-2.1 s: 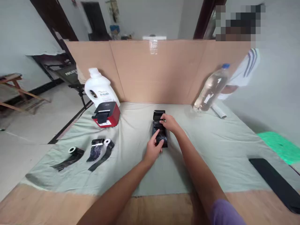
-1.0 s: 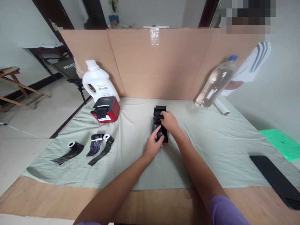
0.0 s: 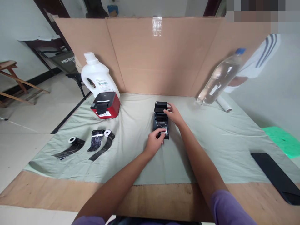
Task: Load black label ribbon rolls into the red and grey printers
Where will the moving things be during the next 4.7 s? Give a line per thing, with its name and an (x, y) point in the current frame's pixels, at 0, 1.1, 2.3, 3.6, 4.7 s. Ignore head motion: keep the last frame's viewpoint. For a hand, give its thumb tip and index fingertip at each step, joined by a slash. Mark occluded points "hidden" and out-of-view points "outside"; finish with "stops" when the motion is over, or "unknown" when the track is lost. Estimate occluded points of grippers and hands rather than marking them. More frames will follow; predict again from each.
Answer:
small dark grey label printer: (161, 121) (161, 125) (218, 111) (218, 115) (218, 115)
red and black label printer: (106, 105) (106, 105) (106, 105) (106, 104) (162, 123)
left hand: (166, 133)/(166, 130) (166, 135)/(168, 135) (217, 107)/(213, 108) (97, 104)/(100, 102) (156, 130)/(149, 116)
right hand: (164, 110)/(166, 103) (156, 120)/(164, 111) (212, 115)/(229, 107) (104, 116)/(117, 99) (159, 138)/(175, 119)

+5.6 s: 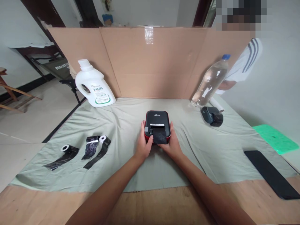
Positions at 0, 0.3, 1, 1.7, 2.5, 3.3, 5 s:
red and black label printer: (157, 127) (157, 127) (157, 128) (156, 129) (157, 130) (154, 127) (149, 126)
black ribbon roll with white core: hidden hidden hidden hidden (159, 131) (159, 127) (75, 151)
left hand: (151, 134)/(143, 121) (148, 134)/(146, 123) (146, 131)/(147, 132) (147, 131)/(147, 132) (146, 132)/(144, 121) (146, 131)/(148, 124) (146, 131)/(148, 124)

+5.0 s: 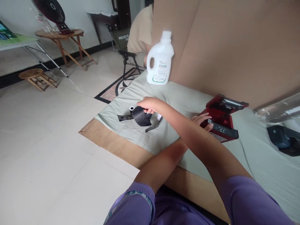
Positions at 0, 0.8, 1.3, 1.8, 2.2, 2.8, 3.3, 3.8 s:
red and black label printer: (222, 121) (222, 121) (221, 120) (231, 119) (250, 129) stops
black ribbon roll with white core: (132, 110) (132, 110) (130, 104) (190, 99) (237, 108) (228, 113) (232, 112) (238, 112)
left hand: (213, 124)/(214, 118) (213, 123)/(214, 119) (213, 124)/(215, 119) (209, 121)/(210, 118) (200, 83)/(203, 84) (232, 121)/(237, 108) (229, 121)/(241, 106) (231, 119)/(245, 101)
right hand: (137, 107)/(140, 108) (133, 100)/(133, 101) (128, 108)/(128, 105) (197, 103)/(194, 99) (251, 113)/(234, 106) (241, 118)/(231, 111) (240, 117)/(237, 117) (246, 117)/(244, 116)

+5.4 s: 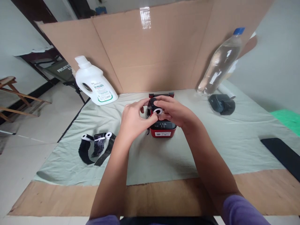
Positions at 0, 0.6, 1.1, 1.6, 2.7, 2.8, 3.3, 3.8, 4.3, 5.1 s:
black ribbon roll with white core: (155, 109) (154, 108) (161, 107) (161, 115) hidden hidden hidden hidden hidden hidden
left hand: (154, 113)/(154, 101) (155, 111)/(151, 101) (158, 108)/(154, 102) (162, 135)/(164, 116) (163, 134)/(167, 129) (164, 129)/(166, 126) (152, 119)/(153, 115) stops

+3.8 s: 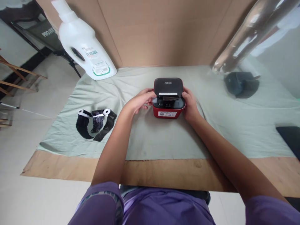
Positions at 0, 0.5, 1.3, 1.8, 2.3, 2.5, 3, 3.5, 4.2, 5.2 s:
red and black label printer: (168, 98) (167, 99) (168, 98) (168, 98) (168, 98) (168, 98) (168, 98) (105, 72) (99, 80) (100, 80)
left hand: (157, 98)/(157, 93) (157, 97)/(156, 92) (157, 98)/(156, 92) (157, 97)/(155, 85) (156, 97)/(156, 88) (157, 97)/(157, 88) (159, 96)/(160, 87) (98, 70)/(99, 62) (87, 78)/(89, 75) (197, 146)/(201, 133)
right hand: (183, 91)/(178, 86) (179, 91)/(177, 86) (182, 91)/(178, 86) (181, 94)/(179, 87) (181, 94)/(179, 87) (181, 94)/(180, 87) (183, 101)/(180, 93) (112, 87)/(115, 64) (107, 91)/(107, 78) (230, 81)/(242, 77)

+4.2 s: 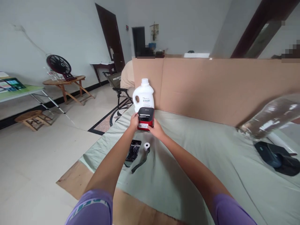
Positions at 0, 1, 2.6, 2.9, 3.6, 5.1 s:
small dark grey label printer: (277, 158) (273, 159) (201, 155) (201, 155) (201, 154) (209, 156)
left hand: (138, 115)/(140, 113) outside/(241, 206) (238, 223)/(236, 203) (236, 221)/(235, 206) (236, 222)/(230, 208) (203, 152)/(201, 140)
right hand: (148, 127)/(150, 118) (261, 151)/(273, 150) (193, 147)/(199, 144) (191, 147)/(207, 137) (191, 148)/(211, 137) (203, 165)/(223, 151)

